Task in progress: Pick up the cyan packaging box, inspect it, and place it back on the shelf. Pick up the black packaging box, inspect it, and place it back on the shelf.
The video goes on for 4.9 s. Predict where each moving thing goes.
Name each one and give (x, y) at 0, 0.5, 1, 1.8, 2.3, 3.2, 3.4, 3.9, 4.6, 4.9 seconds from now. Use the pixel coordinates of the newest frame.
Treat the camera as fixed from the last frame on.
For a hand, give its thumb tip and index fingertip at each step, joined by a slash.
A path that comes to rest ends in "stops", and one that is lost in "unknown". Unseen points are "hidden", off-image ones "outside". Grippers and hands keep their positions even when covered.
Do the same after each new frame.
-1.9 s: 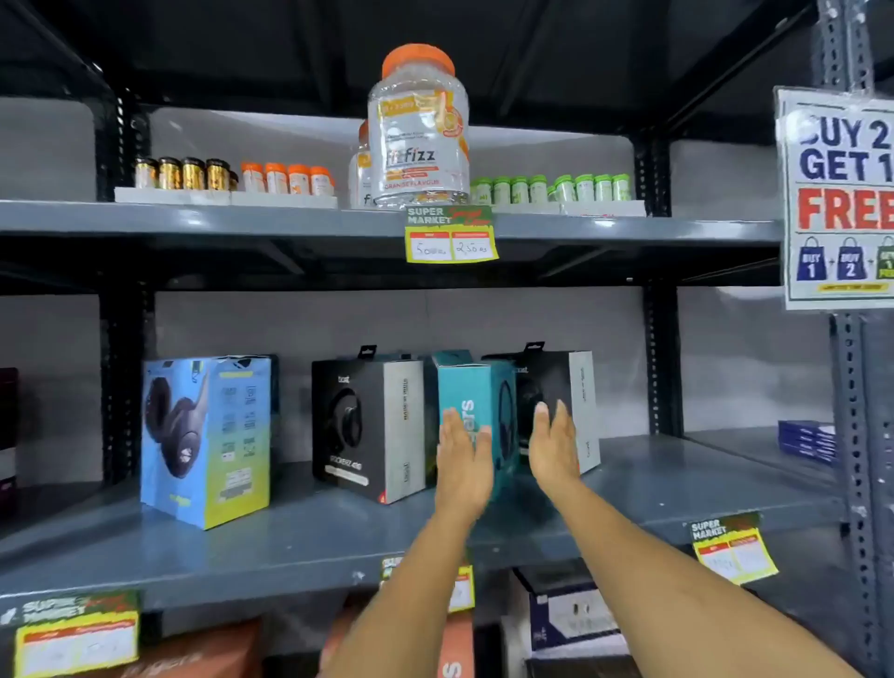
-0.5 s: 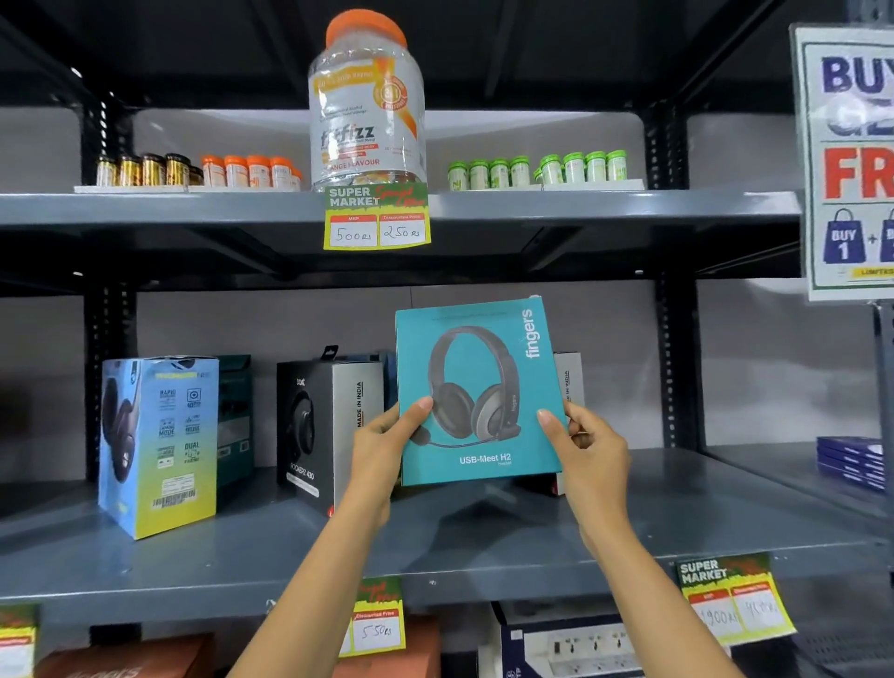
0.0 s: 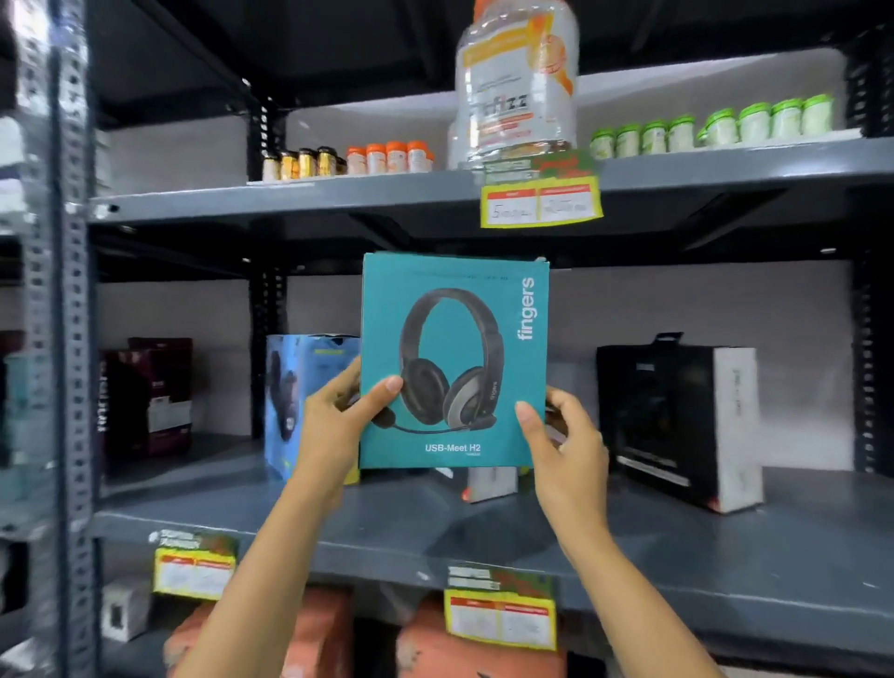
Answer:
cyan Fingers headset box: (454, 362) (193, 395) (195, 420) (174, 423) stops
black boAt Rockerz 430 box: (482, 479) (482, 479) (482, 479) (447, 415) (447, 381) (473, 387) (554, 403) (716, 447) (704, 437) (704, 437)
left hand: (395, 382)/(395, 363) (129, 406)/(147, 400) (144, 441)/(151, 434) (405, 423)/(407, 426) (394, 399)/(389, 399) (410, 414)/(398, 414) (486, 436)/(470, 432) (618, 473)/(607, 460) (483, 437)/(491, 424) (313, 424)/(312, 400)
right hand: (525, 406)/(532, 390) (253, 431)/(280, 392) (248, 453)/(275, 418) (450, 466)/(510, 438) (510, 431)/(514, 406) (562, 435)/(573, 389) (646, 459)/(655, 406) (826, 523)/(842, 477) (781, 469)/(810, 423) (365, 437)/(414, 390)

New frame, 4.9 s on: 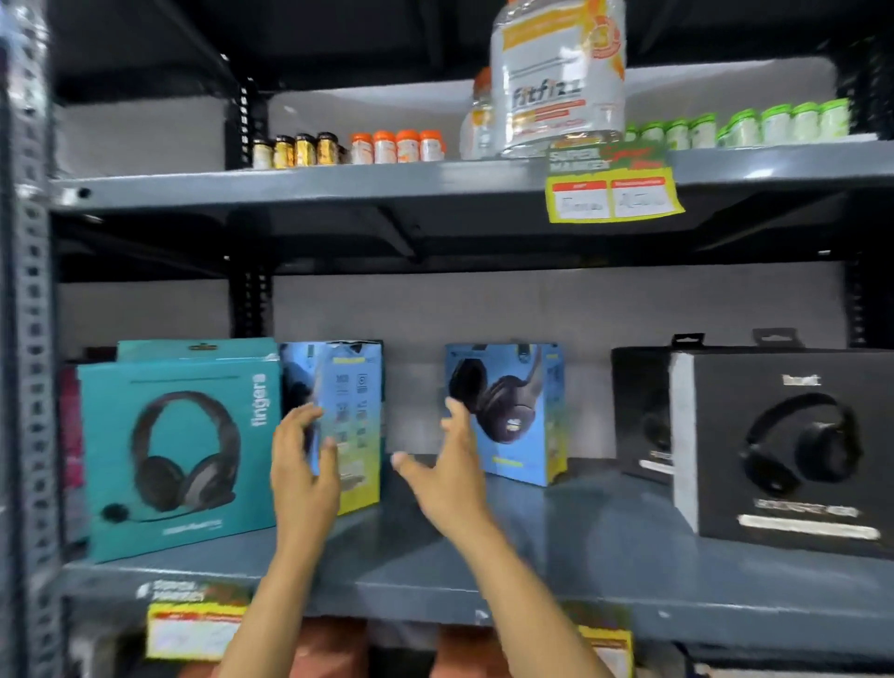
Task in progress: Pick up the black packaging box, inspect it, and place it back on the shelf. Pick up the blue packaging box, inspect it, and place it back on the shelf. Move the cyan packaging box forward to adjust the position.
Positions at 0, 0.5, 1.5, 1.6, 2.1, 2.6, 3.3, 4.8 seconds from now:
cyan Fingers headset box: (182, 452) (182, 452) (182, 452) (182, 452) (182, 452) (182, 452) (182, 452) (283, 441)
blue Zebronics Thunder Neo box: (335, 424) (332, 410) (481, 417) (481, 416) (521, 436) (510, 437) (534, 444) (534, 444)
left hand: (332, 445)/(326, 417) (326, 436)/(306, 403) (391, 500)/(395, 446) (391, 498)/(394, 444) (446, 496)/(455, 447) (423, 498)/(439, 451) (162, 460)/(112, 430) (229, 433)/(257, 446)
right hand: (396, 458)/(443, 402) (321, 446)/(374, 419) (546, 470)/(545, 432) (544, 473)/(545, 432) (576, 478)/(583, 447) (563, 480)/(572, 446) (438, 454)/(472, 405) (354, 414)/(320, 436)

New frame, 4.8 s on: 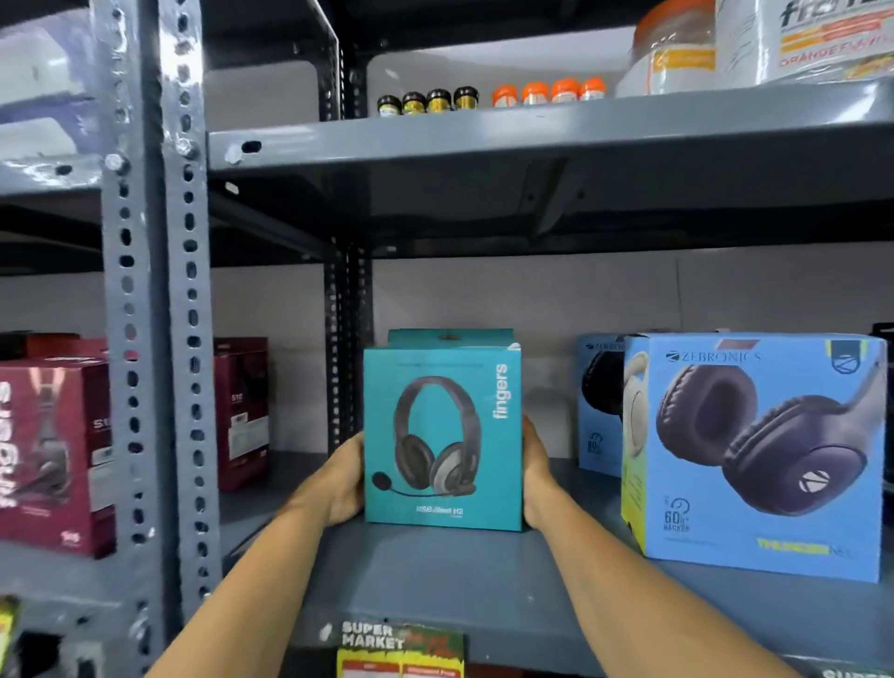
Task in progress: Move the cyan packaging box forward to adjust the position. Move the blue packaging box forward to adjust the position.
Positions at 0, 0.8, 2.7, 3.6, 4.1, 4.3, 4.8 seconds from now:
cyan Fingers headset box: (443, 435) (452, 437) (400, 433) stops
blue Zebronics Thunder Neo box: (754, 453) (754, 453) hidden (724, 439) (723, 442) stops

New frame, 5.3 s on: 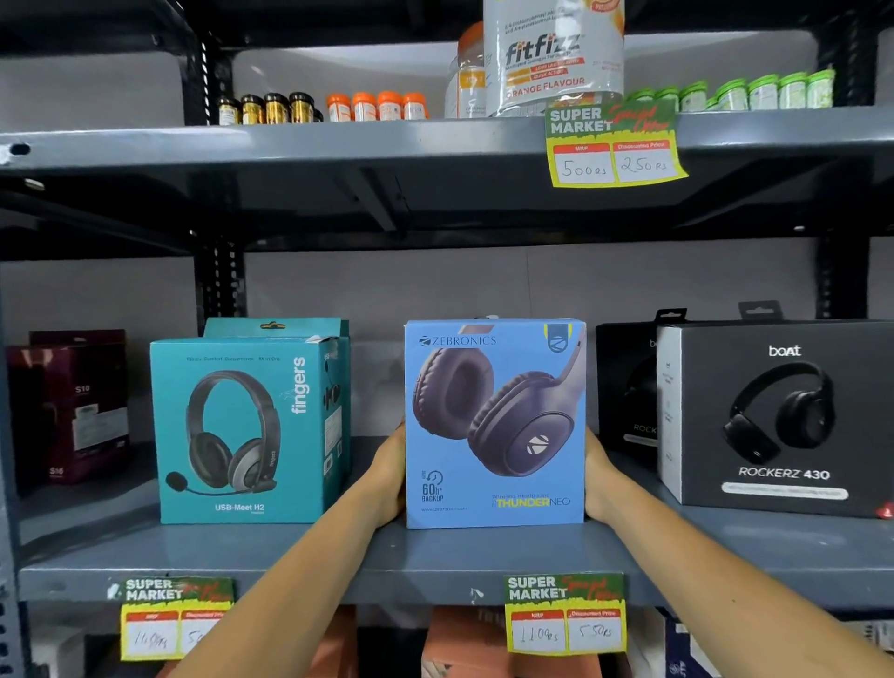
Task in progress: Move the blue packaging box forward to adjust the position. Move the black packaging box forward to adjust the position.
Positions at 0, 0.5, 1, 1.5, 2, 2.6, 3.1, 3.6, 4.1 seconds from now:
black boAt Rockerz 430 box: (777, 417) (777, 417) (777, 417) (777, 417) (743, 407) (789, 428) (794, 426) (785, 419) (796, 418)
left hand: (428, 427)/(436, 452) (375, 381)/(404, 394) (671, 402)/(648, 370) (584, 393)/(608, 410) (644, 397)/(671, 404) (633, 421)/(662, 433) (641, 428)/(667, 449) (627, 409)/(669, 434) (630, 410)/(667, 433)
right hand: (546, 413)/(553, 442) (580, 397)/(546, 427) (850, 415)/outside (826, 424)/(812, 418) (789, 409)/(739, 430) (786, 421)/(771, 439) (799, 426)/(788, 444) (799, 417)/(781, 438) (804, 413)/(790, 433)

